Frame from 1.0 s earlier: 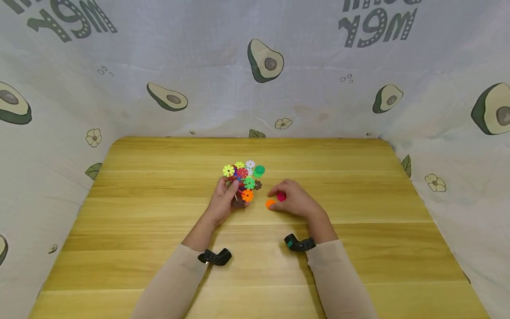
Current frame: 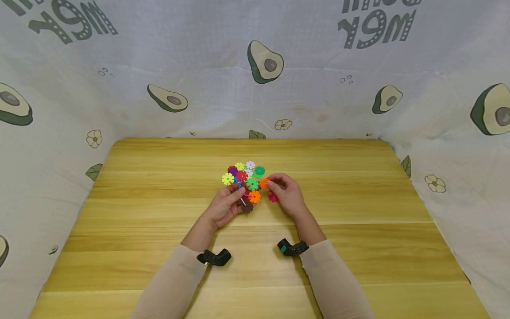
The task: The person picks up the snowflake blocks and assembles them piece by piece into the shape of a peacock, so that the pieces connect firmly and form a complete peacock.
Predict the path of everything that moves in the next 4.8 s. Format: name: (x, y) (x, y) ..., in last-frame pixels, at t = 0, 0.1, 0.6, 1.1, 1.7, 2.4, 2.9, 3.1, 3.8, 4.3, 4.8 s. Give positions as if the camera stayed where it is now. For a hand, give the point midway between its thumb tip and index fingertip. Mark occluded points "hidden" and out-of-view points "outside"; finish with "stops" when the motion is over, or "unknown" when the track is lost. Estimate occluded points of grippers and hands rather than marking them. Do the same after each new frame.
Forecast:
orange snowflake block: (264, 183) (265, 183) (263, 184) (262, 185) (256, 174) (257, 176) (258, 178) (258, 178) (255, 175) (250, 171) (251, 171)
pink snowflake block: (273, 197) (273, 197) (273, 197) (273, 197) (273, 196) (268, 182) (265, 182) (264, 182) (260, 181) hidden hidden
right hand: (276, 182) (277, 180) (276, 182) (274, 183) (281, 196) (278, 183) (276, 183) (275, 184) (272, 183) (266, 186) (266, 187)

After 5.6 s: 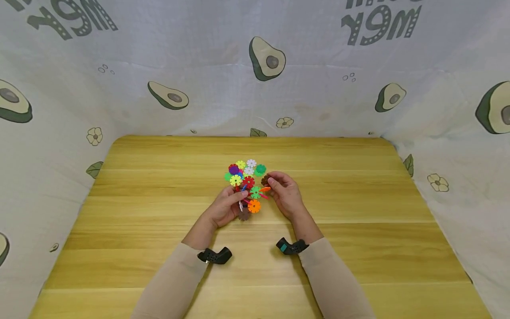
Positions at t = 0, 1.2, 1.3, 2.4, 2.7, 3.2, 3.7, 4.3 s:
multicolored snowflake block assembly: (247, 194) (247, 194) (247, 194) (244, 184) (239, 182) (234, 177) (234, 178) (226, 173)
orange snowflake block: (265, 190) (265, 192) (265, 192) (259, 174) (252, 170) (242, 164) (242, 164) (231, 158)
pink snowflake block: hidden (263, 200) (263, 200) (261, 181) (254, 174) (247, 168) (247, 168) (236, 160)
brown snowflake block: (266, 180) (260, 186) (260, 185) (253, 171) (246, 168) (236, 163) (236, 163) (223, 158)
yellow snowflake block: (236, 180) (235, 179) (235, 179) (227, 177) (220, 179) (216, 179) (215, 179) (207, 179)
left hand: (257, 191) (257, 189) (257, 189) (251, 180) (250, 179) (246, 177) (246, 177) (237, 172)
right hand: (278, 177) (271, 183) (272, 182) (267, 173) (273, 170) (271, 173) (266, 176) (260, 177)

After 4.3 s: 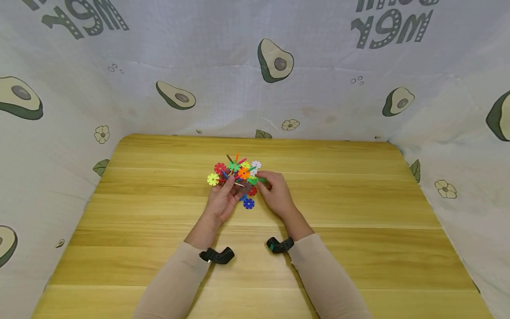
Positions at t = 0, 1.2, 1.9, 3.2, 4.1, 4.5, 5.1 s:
multicolored snowflake block assembly: (231, 174) (232, 177) (234, 179) (232, 175) (240, 181) stops
orange snowflake block: (237, 159) (234, 161) (236, 162) (236, 159) (251, 169) stops
pink snowflake block: (242, 161) (241, 163) (242, 165) (243, 163) (254, 175) stops
brown snowflake block: (229, 159) (227, 163) (229, 165) (229, 160) (244, 166) (243, 167) hidden
dark green snowflake block: hidden (254, 171) (255, 173) hidden (260, 185) (259, 187) (260, 191)
white snowflake block: (253, 172) (258, 177) (256, 179) hidden (256, 192) (255, 193) (256, 197)
left hand: (243, 173) (251, 179) (252, 179) (246, 175) (250, 178) (250, 179) (253, 182)

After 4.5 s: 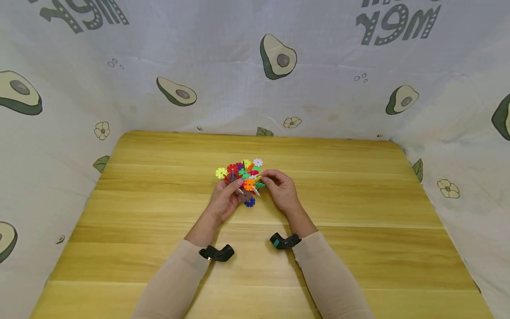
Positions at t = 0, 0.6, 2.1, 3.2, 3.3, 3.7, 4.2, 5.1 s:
multicolored snowflake block assembly: (240, 180) (242, 181) (241, 185) (249, 197) (249, 197) (248, 194) stops
orange snowflake block: (250, 167) (252, 170) (255, 180) (264, 197) (264, 196) (264, 192) stops
pink snowflake block: (253, 173) (255, 175) hidden (261, 204) (261, 204) (262, 200) stops
brown snowflake block: (244, 165) hidden hidden hidden hidden (261, 186) stops
dark green snowflake block: (261, 185) (261, 189) hidden (250, 220) (250, 220) (254, 217) (259, 215) (260, 211)
white snowflake block: (257, 191) (257, 196) (246, 207) (242, 220) (242, 219) (245, 217) (251, 216) (252, 213)
yellow snowflake block: (258, 179) hidden (255, 195) (255, 212) (255, 212) (257, 208) (262, 207) (261, 203)
yellow snowflake block: (222, 173) (222, 174) (226, 171) (242, 178) (242, 178) (239, 175) stops
left hand: (251, 177) (254, 180) (246, 177) (258, 188) (259, 188) (254, 186) (257, 185) (256, 181)
right hand: (271, 177) (269, 180) (273, 175) (270, 179) (270, 179) (281, 168) (275, 176) (277, 173)

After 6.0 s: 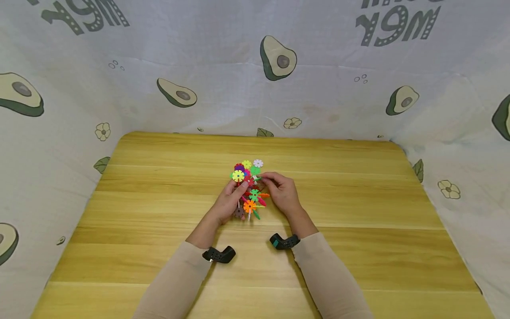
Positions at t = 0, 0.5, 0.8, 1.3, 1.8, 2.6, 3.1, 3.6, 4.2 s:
multicolored snowflake block assembly: (249, 194) (249, 195) (245, 189) (238, 180) (240, 181) (241, 186) (247, 198) stops
orange snowflake block: (265, 195) (264, 198) (261, 188) hidden hidden hidden hidden (260, 210) (260, 210)
pink snowflake block: (262, 202) (262, 204) (259, 195) hidden hidden hidden (256, 210) (254, 214) (253, 215)
dark green snowflake block: (257, 215) (255, 216) (256, 208) hidden hidden hidden (247, 222) (243, 225) (243, 225)
white snowflake block: (249, 217) (248, 218) (248, 213) (246, 201) (247, 203) (241, 210) (239, 221) stops
yellow snowflake block: (260, 206) (260, 208) (258, 200) (253, 187) (254, 189) (250, 200) (252, 215) stops
light green snowflake block: (258, 179) (258, 180) (250, 173) (238, 160) (241, 162) (254, 176) (262, 184) (263, 188) (264, 192)
white snowflake block: (254, 179) (254, 179) (254, 179) (254, 179) (255, 181) (257, 184) (265, 176) (261, 183) (259, 187)
yellow snowflake block: (237, 175) (239, 177) (232, 173) (219, 169) (222, 169) (226, 171) (242, 178) (245, 181) (245, 181)
left hand: (256, 182) (257, 183) (251, 178) (240, 171) (245, 173) (245, 175) (256, 188) (259, 190) (261, 190)

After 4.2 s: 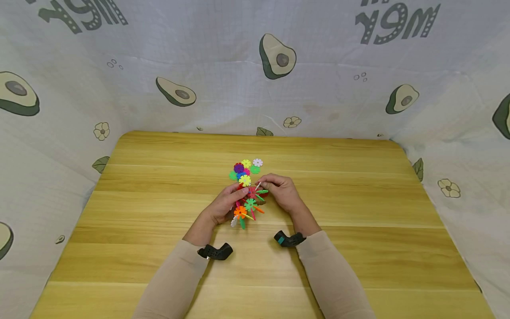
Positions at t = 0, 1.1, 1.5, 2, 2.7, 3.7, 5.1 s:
multicolored snowflake block assembly: (248, 201) (233, 174) (230, 171) stops
orange snowflake block: (259, 210) (243, 163) (239, 158) (236, 155) (230, 154) (233, 156) (235, 156)
pink snowflake block: (253, 214) (245, 176) (243, 162) (241, 159) (235, 156) (238, 158) (239, 160)
brown snowflake block: hidden hidden (232, 156) (230, 155) (222, 154) (226, 154) (228, 155)
dark green snowflake block: (242, 224) (252, 184) (251, 176) (250, 166) (245, 162) hidden hidden
white snowflake block: (234, 222) (246, 189) (250, 178) hidden hidden hidden hidden
light green snowflake block: (263, 191) (228, 157) (228, 155) (223, 155) stops
white snowflake block: (258, 186) (221, 159) (216, 157) (212, 160) (205, 161) stops
dark blue snowflake block: hidden (248, 196) (256, 193) (256, 193) (256, 193) (256, 193) (259, 178)
yellow snowflake block: (245, 181) (214, 169) (210, 171) (210, 175) stops
left hand: (260, 190) (235, 168) stops
right hand: (269, 183) (255, 194) (254, 189) (257, 186) (262, 179) (260, 181) (271, 179)

